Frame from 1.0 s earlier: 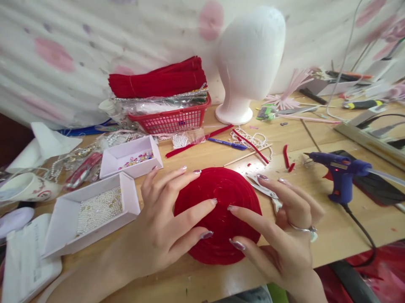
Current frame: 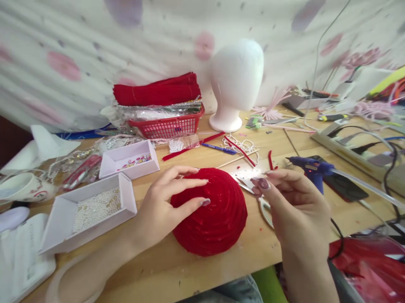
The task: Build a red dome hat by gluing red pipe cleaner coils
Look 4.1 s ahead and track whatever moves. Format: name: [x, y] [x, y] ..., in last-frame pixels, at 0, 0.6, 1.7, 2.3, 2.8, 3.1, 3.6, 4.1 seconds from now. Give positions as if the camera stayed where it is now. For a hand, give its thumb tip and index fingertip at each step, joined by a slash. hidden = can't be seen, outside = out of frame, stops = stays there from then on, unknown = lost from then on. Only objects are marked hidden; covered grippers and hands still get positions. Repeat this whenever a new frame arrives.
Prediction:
left hand: [202, 196]/[207, 185] [111, 132]/[110, 147] [203, 176]/[204, 169] [209, 195]/[204, 172] [15, 113]/outside [88, 167]/[94, 178] [142, 182]/[139, 181] [139, 148]/[149, 158]
right hand: [258, 180]/[266, 174] [262, 163]/[269, 139] [216, 188]/[208, 169] [244, 180]/[227, 170] [310, 160]/[274, 170] [210, 174]/[209, 180] [193, 185]/[196, 188] [149, 138]/[172, 159]

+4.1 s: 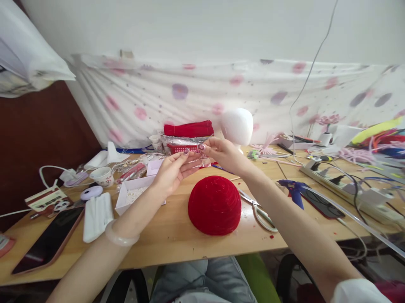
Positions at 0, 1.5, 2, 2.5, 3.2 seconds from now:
red dome hat: [215, 205] [212, 196] [203, 190] [219, 186] [288, 178]
left hand: [192, 151]/[195, 155] [192, 194]/[193, 183] [213, 199]/[202, 175] [210, 190]/[207, 175] [132, 185]/[111, 172]
right hand: [199, 146]/[204, 157] [244, 191]/[234, 180] unknown

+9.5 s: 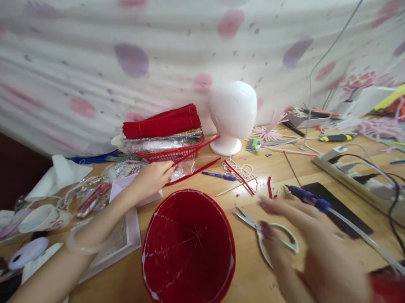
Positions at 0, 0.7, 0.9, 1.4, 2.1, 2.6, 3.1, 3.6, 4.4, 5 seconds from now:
red dome hat: [189, 247] [189, 247] [189, 247] [189, 247] [189, 247] [189, 247] [189, 247] [189, 247] [189, 247] [215, 234]
long red pipe cleaner: [195, 151] [270, 240] [304, 216] [288, 246] [214, 202] [237, 203] [258, 206] [259, 181] [311, 236] [292, 238]
left hand: [173, 167]/[172, 175] [194, 222]/[195, 232] [160, 195]/[166, 200] [199, 206]/[203, 212] [191, 209]/[197, 215] [125, 173]/[138, 175] [156, 182]/[165, 186] [194, 202]/[197, 207] [170, 182]/[170, 148] [186, 200]/[200, 179]
right hand: [248, 231]/[246, 204] [289, 214]/[266, 251] [348, 202]/[351, 256] [264, 202]/[263, 246] [215, 222]/[199, 215] [247, 210]/[232, 202] [270, 214]/[255, 207] [264, 227]/[257, 192] [352, 239]/[298, 240] [297, 221]/[262, 238]

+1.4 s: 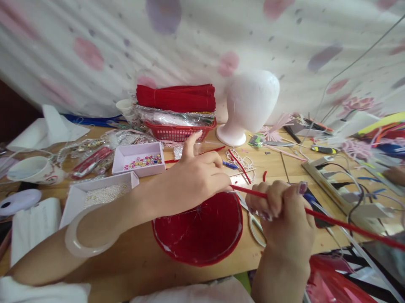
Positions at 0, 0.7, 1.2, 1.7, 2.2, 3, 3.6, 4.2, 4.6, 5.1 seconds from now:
red dome hat: [197, 221] [197, 221] [197, 221] [197, 221] [197, 221] [197, 221] [226, 207] [204, 184] [199, 183] [198, 182]
long red pipe cleaner: [313, 214] [241, 176] [254, 183] [273, 188] [290, 163] [321, 212] [297, 215] [226, 230] [219, 232] [215, 234]
left hand: [224, 179]/[223, 186] [220, 179]/[221, 186] [163, 133]/[165, 141] [183, 150]/[187, 158] [226, 173]/[220, 180] [193, 155]/[205, 120] [198, 177]/[213, 160] [204, 161]/[220, 155] [209, 154]/[217, 157] [206, 156]/[217, 158]
right hand: [296, 179]/[282, 216] [238, 194]/[224, 186] [262, 190]/[250, 181] [282, 195]/[270, 188] [283, 202]/[276, 175] [359, 214]/[307, 216] [305, 202]/[268, 215] [207, 204]/[202, 196] [201, 203]/[197, 195] [196, 201]/[191, 197]

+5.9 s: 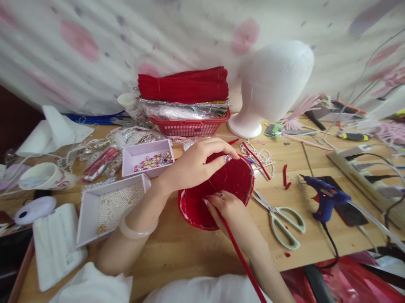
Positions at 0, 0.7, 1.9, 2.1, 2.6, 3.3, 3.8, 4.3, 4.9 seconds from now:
red dome hat: [216, 189] [213, 189] [208, 178] [200, 175] [207, 180] stops
long red pipe cleaner: [233, 241] [236, 241] [311, 240] [306, 227] [316, 219] [314, 220] [358, 274] outside [350, 260]
left hand: [226, 158]/[241, 160] [226, 157]/[240, 161] [202, 170]/[208, 154] [223, 192]/[222, 182] [221, 175]/[221, 184] [242, 171]/[243, 189] [280, 182]/[260, 230] [265, 214]/[261, 221] [214, 163]/[210, 182]
right hand: [207, 200]/[205, 209] [203, 199]/[201, 209] [266, 190]/[251, 189] [267, 184]/[256, 185] [288, 178]/[258, 177] [321, 187]/[278, 165] [330, 198]/[254, 182] [398, 237]/[316, 249] [319, 218]/[271, 235]

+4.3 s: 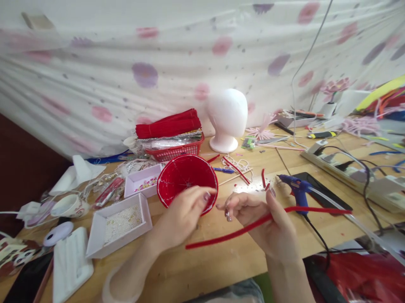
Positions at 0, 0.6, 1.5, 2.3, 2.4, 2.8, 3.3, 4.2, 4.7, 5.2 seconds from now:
long red pipe cleaner: [269, 217] [261, 214] [267, 209] [268, 197] [268, 198] [265, 198] [239, 213] [228, 225] stops
left hand: [211, 195]/[216, 204] [176, 168]/[177, 182] [196, 194]/[192, 188] [193, 192]/[192, 186] [193, 192]/[191, 186] [189, 196]/[188, 189] [188, 180]/[187, 184] [185, 169]/[190, 172] [183, 170]/[190, 171] [182, 170]/[187, 172]
right hand: [270, 186]/[230, 205] [251, 193]/[220, 211] [249, 192]/[226, 205] [247, 184]/[225, 204] [246, 185]/[225, 204] [244, 187]/[224, 204] [233, 187]/[224, 199] unknown

